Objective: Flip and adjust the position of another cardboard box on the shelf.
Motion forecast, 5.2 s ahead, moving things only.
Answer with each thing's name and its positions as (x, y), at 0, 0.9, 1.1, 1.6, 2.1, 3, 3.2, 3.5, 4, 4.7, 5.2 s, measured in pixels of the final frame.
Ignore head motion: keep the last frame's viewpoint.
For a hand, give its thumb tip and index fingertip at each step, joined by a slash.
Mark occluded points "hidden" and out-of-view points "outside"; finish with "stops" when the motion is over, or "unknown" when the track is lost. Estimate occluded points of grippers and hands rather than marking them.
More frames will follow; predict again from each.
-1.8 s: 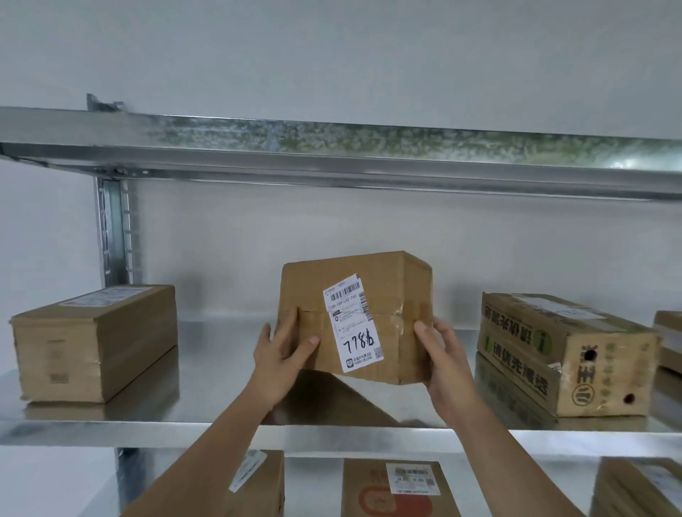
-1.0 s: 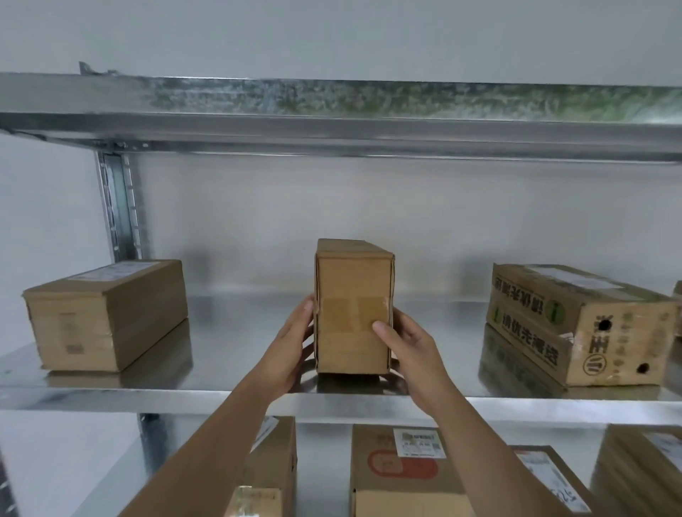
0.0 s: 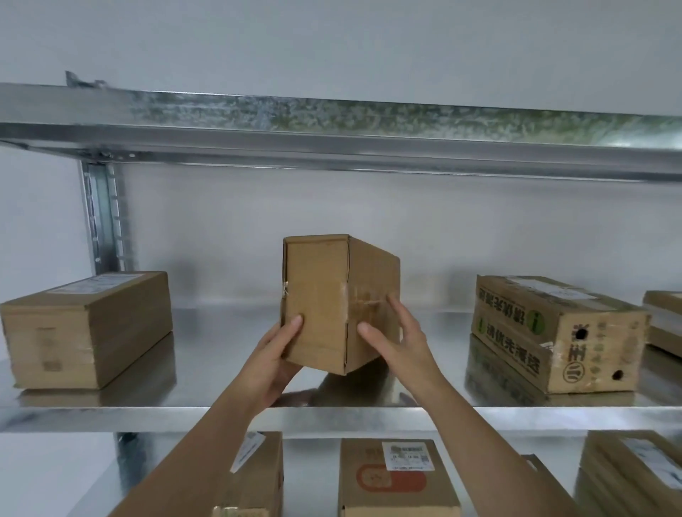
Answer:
brown cardboard box with 7786 label: (339, 303) (351, 311) (352, 312) (348, 310) (354, 308) (352, 319) (351, 319) (353, 318) (357, 284) (349, 301) (349, 299)
left hand: (306, 316)/(312, 312) (277, 310)/(296, 316) (277, 311)/(297, 317) (292, 313)/(291, 313) (308, 320)/(290, 295) (318, 304)/(335, 316) (315, 306)/(334, 318) (314, 307)/(332, 319) (310, 283)/(327, 283) (309, 301)/(329, 297) (308, 296)/(330, 293)
right hand: (356, 320)/(384, 287) (417, 319)/(413, 307) (417, 320)/(411, 312) (427, 317)/(417, 311) (409, 323)/(407, 320) (381, 325)/(373, 313) (382, 325)/(373, 314) (385, 323)/(372, 318) (401, 271)/(380, 276) (385, 301)/(372, 296) (384, 301)/(372, 295)

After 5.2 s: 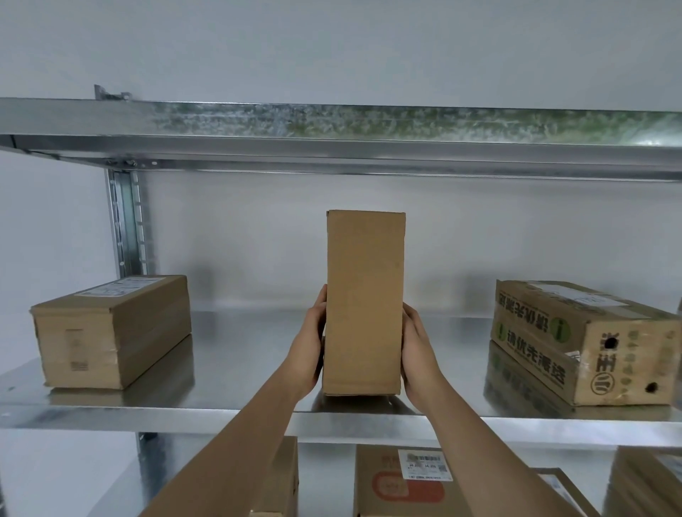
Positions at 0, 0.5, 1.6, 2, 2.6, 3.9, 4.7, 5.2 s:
brown cardboard box with 7786 label: (364, 304) (355, 305) (358, 303) (348, 315) (361, 297) (366, 306) (356, 337) (356, 347)
left hand: (324, 300)/(346, 297) (356, 310)/(344, 293) (334, 285)/(339, 280) (304, 254)/(344, 268) (321, 281)/(329, 279) (342, 296)/(348, 287) (273, 311)/(292, 324) (320, 298)/(308, 324)
right hand: (400, 306)/(388, 300) (388, 303)/(382, 299) (396, 290)/(373, 295) (402, 276)/(387, 277) (397, 279)/(387, 276) (398, 268)/(386, 251) (399, 312)/(413, 326) (389, 313)/(403, 329)

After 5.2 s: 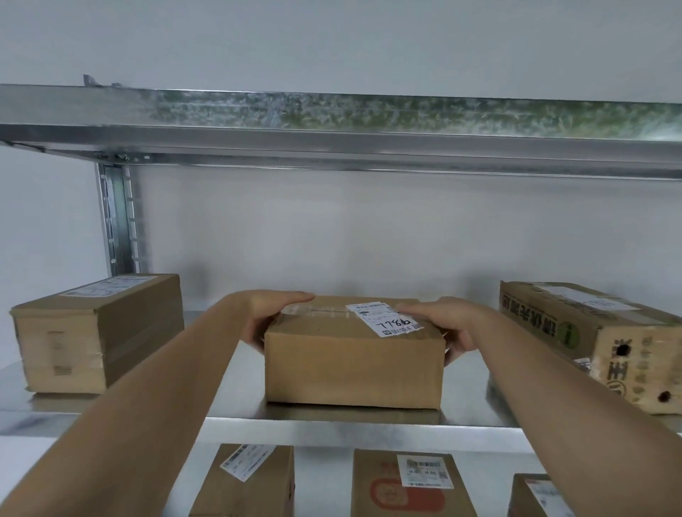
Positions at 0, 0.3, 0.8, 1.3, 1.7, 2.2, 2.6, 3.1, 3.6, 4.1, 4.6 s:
brown cardboard box with 7786 label: (355, 352) (355, 353) (355, 353) (355, 353) (373, 323) (344, 322) (335, 325) (330, 325) (333, 317) (346, 335) (351, 354)
left hand: (317, 300)/(304, 326) (330, 319)/(304, 337) (326, 323)/(309, 339) (328, 318)/(305, 337) (327, 295)/(321, 324) (315, 210)/(322, 270) (345, 236)/(336, 261) (330, 241)/(328, 263) (309, 232)/(308, 254) (271, 285)/(284, 310) (321, 318)/(312, 332)
right hand: (389, 316)/(404, 333) (380, 321)/(394, 341) (385, 329)/(397, 342) (379, 322)/(391, 341) (433, 268)/(428, 286) (360, 232)/(373, 243) (338, 238)/(345, 253) (329, 243)/(334, 256) (369, 210)/(346, 246) (390, 314)/(418, 325) (381, 321)/(398, 340)

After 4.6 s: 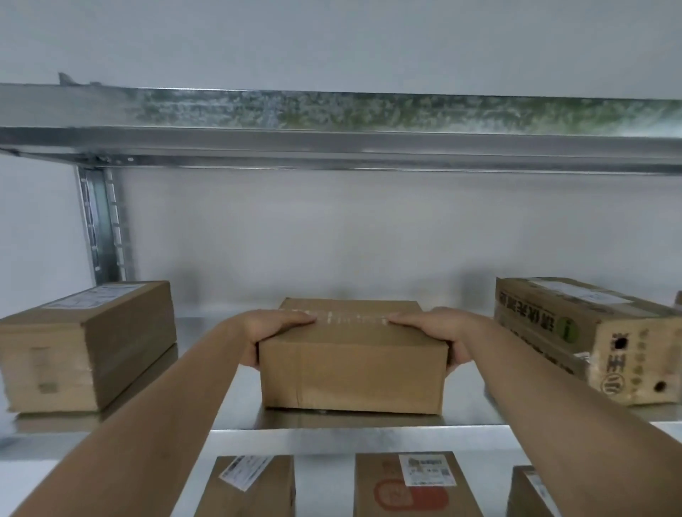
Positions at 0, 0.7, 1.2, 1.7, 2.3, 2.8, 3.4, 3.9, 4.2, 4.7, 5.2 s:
brown cardboard box with 7786 label: (353, 357) (352, 357) (353, 357) (370, 318) (360, 323) (358, 326) (357, 326) (357, 323) (357, 322) (357, 294) (371, 336)
left hand: (322, 321)/(311, 336) (315, 330)/(309, 341) (317, 320)/(308, 334) (308, 311)/(305, 312) (334, 213)/(336, 275) (357, 230)/(351, 264) (349, 242)/(347, 261) (335, 211)/(351, 257) (318, 270)/(325, 297) (316, 276)/(344, 303) (351, 256)/(353, 311)
right hand: (382, 323)/(399, 340) (385, 329)/(395, 341) (392, 313)/(400, 340) (420, 254)/(419, 271) (366, 231)/(375, 236) (359, 239)/(372, 266) (361, 244)/(367, 264) (386, 212)/(369, 256) (396, 286)/(379, 307) (394, 292)/(380, 301) (396, 261)/(386, 303)

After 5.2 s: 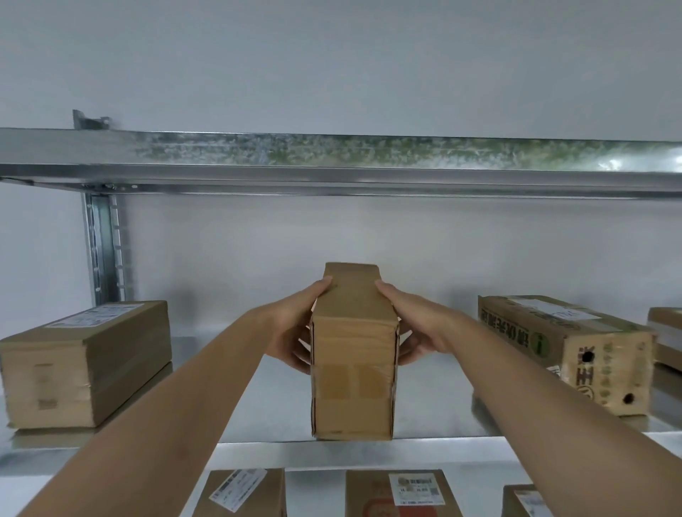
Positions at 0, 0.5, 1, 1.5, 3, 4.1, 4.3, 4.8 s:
brown cardboard box with 7786 label: (355, 352) (353, 364) (355, 364) (355, 366) (350, 298) (357, 364) stops
left hand: (335, 277)/(339, 329) (349, 291)/(336, 331) (347, 300)/(341, 324) (347, 301)/(339, 326) (341, 273)/(339, 301) (351, 301)/(337, 335) stops
right hand: (377, 281)/(369, 321) (349, 290)/(369, 322) (349, 299)/(357, 319) (350, 298)/(357, 320) (360, 267)/(358, 294) (356, 300)/(364, 325) stops

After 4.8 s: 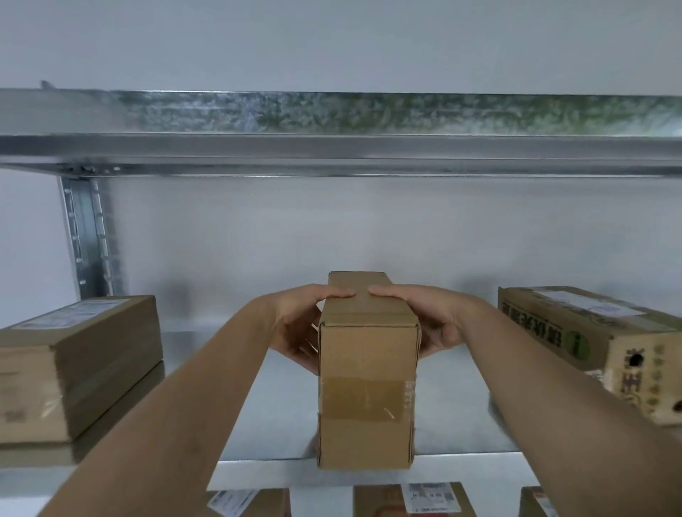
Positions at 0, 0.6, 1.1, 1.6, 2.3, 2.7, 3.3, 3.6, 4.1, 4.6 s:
brown cardboard box with 7786 label: (367, 370) (347, 321) (368, 334) (346, 327) (341, 370) (343, 371) (343, 370) (352, 361) (343, 359) (357, 371)
left hand: (359, 294)/(343, 332) (317, 261)/(331, 286) (371, 301)/(361, 290) (242, 289)/(320, 300) (250, 352)/(274, 356) (241, 334)/(280, 352) (227, 332)/(278, 350) (227, 339)/(245, 343) (248, 321)/(289, 345) (291, 355)/(300, 364)
right hand: (367, 293)/(374, 324) (389, 271)/(375, 301) (431, 325)/(399, 326) (356, 303)/(345, 282) (423, 307)/(413, 308) (428, 336)/(411, 352) (390, 357)/(411, 343) (431, 341)/(433, 349) (390, 348)/(398, 336) (414, 340)/(387, 353)

